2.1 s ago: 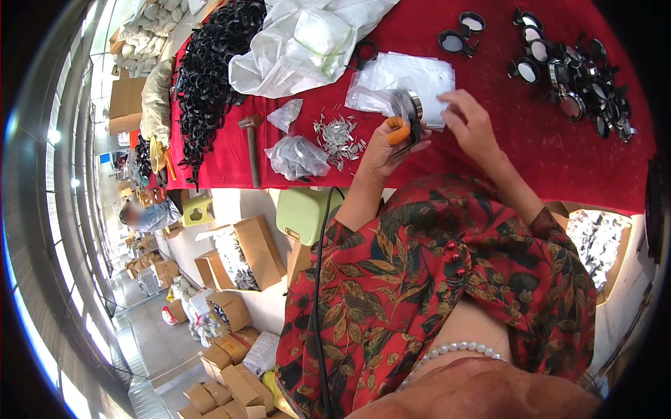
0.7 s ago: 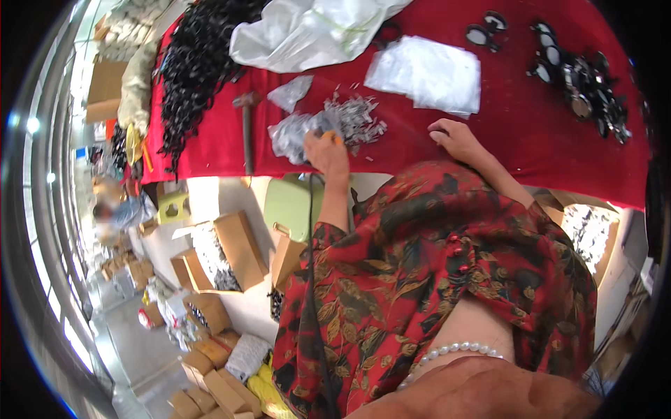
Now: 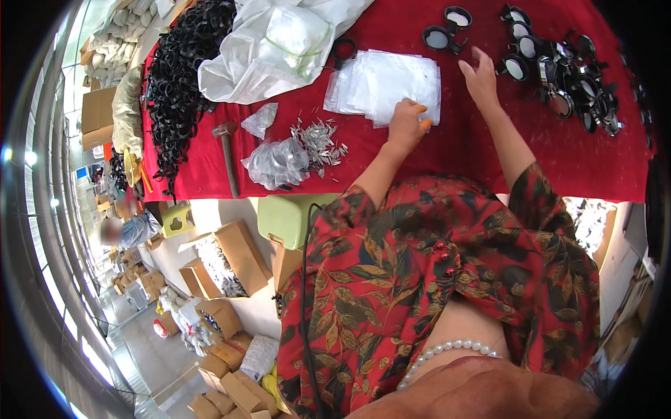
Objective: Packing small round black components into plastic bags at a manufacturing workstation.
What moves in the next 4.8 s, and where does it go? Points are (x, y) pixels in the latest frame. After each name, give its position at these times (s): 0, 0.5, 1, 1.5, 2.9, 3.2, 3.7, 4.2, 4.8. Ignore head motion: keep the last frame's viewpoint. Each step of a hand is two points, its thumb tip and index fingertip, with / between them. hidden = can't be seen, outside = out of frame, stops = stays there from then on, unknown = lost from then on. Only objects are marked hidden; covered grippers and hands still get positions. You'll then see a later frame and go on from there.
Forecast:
round black-framed mirror: (437, 39) (462, 75) (451, 78) (451, 78) (441, 121) (437, 114) (424, 112) (400, 113) (393, 115)
small clear plastic bag: hidden (403, 117) (402, 118) (411, 125) (422, 123) (420, 113) (420, 101) (396, 95) (395, 102)
left hand: (423, 118)/(421, 111) (408, 117)/(402, 116) (420, 125)/(415, 121) (417, 112)/(410, 113) (427, 108)/(420, 112) (432, 118)/(423, 118) (430, 126)/(421, 116) (402, 110)/(377, 97) (381, 112)/(375, 102)
right hand: (465, 60)/(469, 53) (471, 100)/(475, 92) (422, 108)/(425, 110) (419, 116)/(424, 118) (464, 142)/(463, 135) (458, 142)/(459, 133) (446, 142)/(452, 137) (421, 151)/(426, 145) (412, 151)/(417, 147)

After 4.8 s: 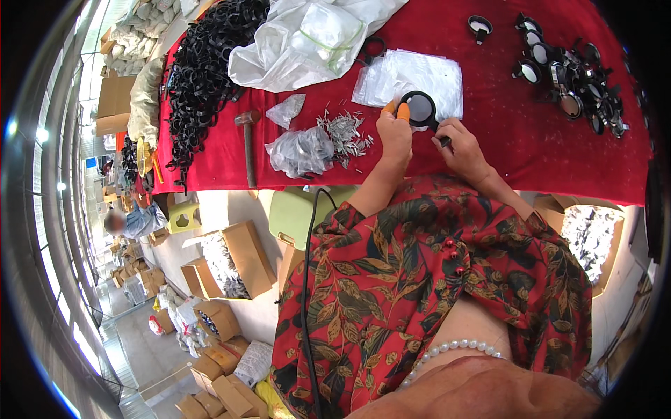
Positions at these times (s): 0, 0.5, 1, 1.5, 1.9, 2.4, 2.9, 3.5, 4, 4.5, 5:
round black-framed mirror: (417, 109) (413, 110) (418, 112) (413, 103) (418, 101) (428, 87) (405, 104) (322, 141) (333, 140) stops
round black-framed mirror: (480, 26) (480, 26) (480, 26) (480, 26) (480, 26) (480, 26) (480, 26) (480, 26) (480, 26) (484, 28) (490, 72)
small clear plastic bag: (419, 96) (432, 107) (437, 107) (420, 100) (420, 95) (424, 91) (407, 108) (322, 139) (333, 137) stops
left hand: (406, 104)/(400, 97) (409, 103)/(414, 95) (409, 104)/(408, 104) (405, 98)/(394, 99) (413, 102)/(405, 103) (408, 114)/(409, 112) (409, 117)/(412, 113) (326, 150)/(310, 159) (334, 159)/(308, 166) (366, 144)/(347, 132) (439, 119)/(435, 119)
right hand: (436, 140)/(441, 136) (447, 102)/(445, 90) (442, 95)/(439, 97) (429, 115)/(431, 109) (425, 109)/(427, 106) (442, 99)/(439, 94) (422, 115)/(418, 114) (454, 104)/(448, 105) (500, 63)/(499, 59) (477, 47)/(482, 40) (498, 97)/(498, 90)

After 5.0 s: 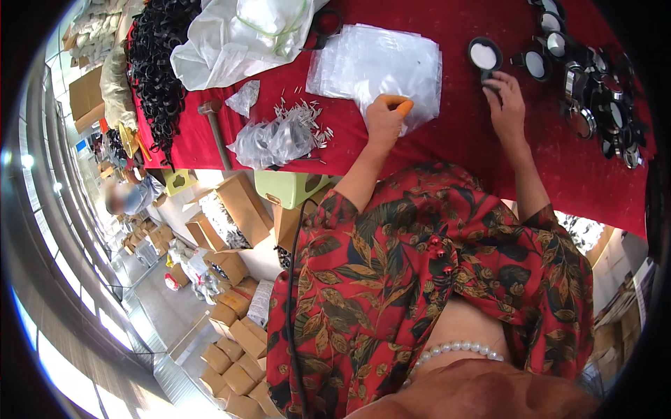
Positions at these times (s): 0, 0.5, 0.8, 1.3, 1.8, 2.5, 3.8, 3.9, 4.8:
round black-framed mirror: (483, 56) (483, 58) (483, 58) (483, 58) (480, 50) (436, 94) (376, 104) (372, 107) (298, 123)
small clear plastic bag: (398, 100) (405, 103) (403, 103) (404, 99) (402, 93) (401, 96) (377, 114) (373, 116) (297, 119)
small clear plastic bag: hidden hidden hidden hidden hidden hidden (431, 127) (428, 128) (419, 120)
left hand: (413, 103)/(408, 102) (415, 107)/(412, 101) (410, 104)/(406, 99) (398, 98)/(395, 93) (407, 98)/(404, 93) (408, 96)/(406, 90) (382, 112)/(377, 101) (377, 114)/(372, 102) (309, 131)/(295, 136)
right hand: (490, 87)/(491, 78) (425, 105)/(426, 99) (424, 101)/(428, 102) (441, 100)/(446, 97) (474, 81)/(488, 64) (453, 130)/(451, 108) (405, 143)/(400, 125) (406, 144)/(401, 126) (447, 115)/(447, 112)

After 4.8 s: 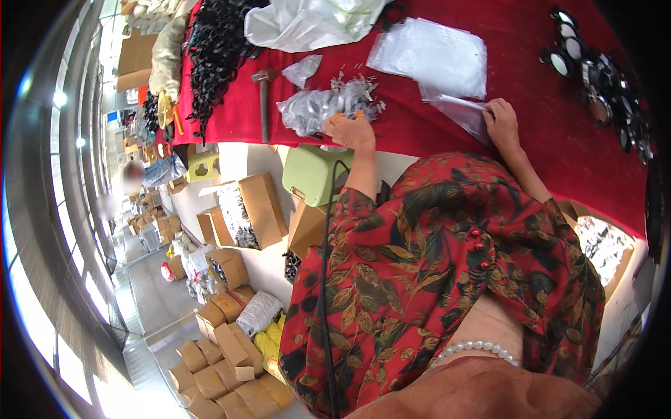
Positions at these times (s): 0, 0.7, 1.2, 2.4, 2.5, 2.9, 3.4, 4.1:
round black-framed mirror: (559, 65) (559, 65) (559, 65) (559, 65) (559, 65) (559, 65) (559, 65) (525, 75)
small clear plastic bag: (461, 113) (485, 92) (465, 96) (481, 89) (484, 81) (486, 83) (489, 87) (486, 80)
left hand: (356, 113)/(342, 116) (482, 89)/(482, 94) (444, 87)/(439, 86) (471, 75)/(464, 82) (478, 83)/(465, 75) (471, 81)/(476, 75) (472, 84)/(468, 79) (476, 77)/(470, 73)
right hand: (486, 110)/(487, 107) (501, 97)/(498, 103) (509, 101)/(509, 99) (490, 89)/(485, 90) (494, 83)/(489, 86) (504, 83)/(504, 79) (544, 84)/(556, 79) (534, 120)/(532, 111)

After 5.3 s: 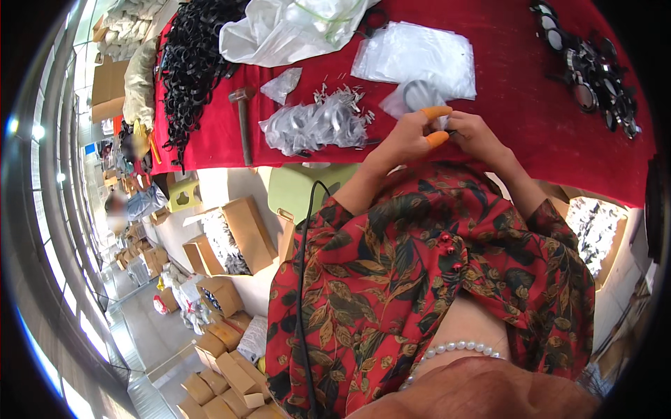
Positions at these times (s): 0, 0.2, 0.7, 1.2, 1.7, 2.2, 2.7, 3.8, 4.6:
round black-framed mirror: (419, 97) (408, 92) (350, 123) (347, 116) (347, 122) (340, 118) (343, 119) (335, 117) (343, 119)
round black-framed mirror: (554, 39) (554, 39) (554, 39) (554, 39) (554, 39) (554, 39) (554, 39) (554, 39) (483, 52)
small clear plastic bag: (411, 100) (407, 97) (349, 111) (347, 107) (356, 114) (354, 111) (355, 110) (334, 110) (349, 121)
left hand: (440, 130)/(442, 108) (367, 115)/(363, 110) (362, 138)/(361, 136) (360, 133)/(355, 136) (364, 146)/(343, 143) (360, 138)/(352, 136) (360, 141)/(361, 137) (359, 132)/(347, 122) (442, 90)/(438, 88)
right hand: (448, 133)/(438, 128) (430, 133)/(422, 124) (377, 154)/(370, 146) (366, 131)/(366, 123) (369, 143)/(369, 139) (370, 149)/(367, 140) (373, 147)/(372, 135) (433, 107)/(429, 97) (504, 89)/(500, 83)

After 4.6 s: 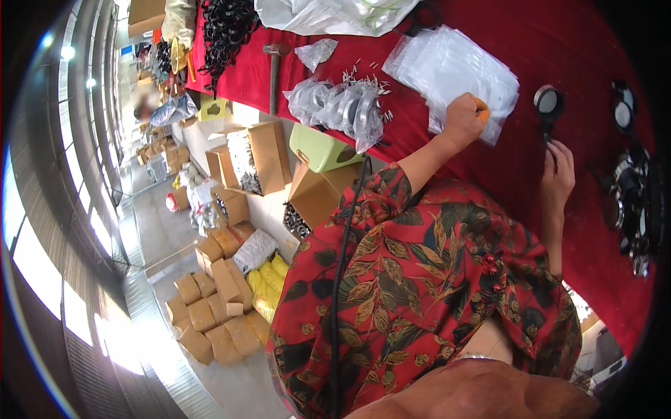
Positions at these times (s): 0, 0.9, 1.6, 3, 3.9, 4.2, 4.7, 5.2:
round black-framed mirror: (547, 101) (544, 101) (516, 143) (447, 158) (437, 145) (438, 144) (428, 166) (422, 166)
small clear plastic bag: (472, 108) (479, 128) (477, 121) (437, 132) (449, 118) (442, 120) (425, 135) (419, 135)
left hand: (486, 114)/(483, 110) (483, 129)/(480, 124) (490, 131)/(491, 125) (414, 142)/(405, 125) (438, 147)/(439, 137) (437, 143)/(441, 133) (420, 157)/(433, 154) (423, 158)/(425, 158)
right hand: (549, 151)/(549, 143) (541, 150)/(545, 141) (521, 190)/(522, 184) (467, 177)/(467, 175) (453, 165)/(456, 161) (445, 169)/(445, 165) (456, 155)/(463, 135) (452, 149)/(450, 143)

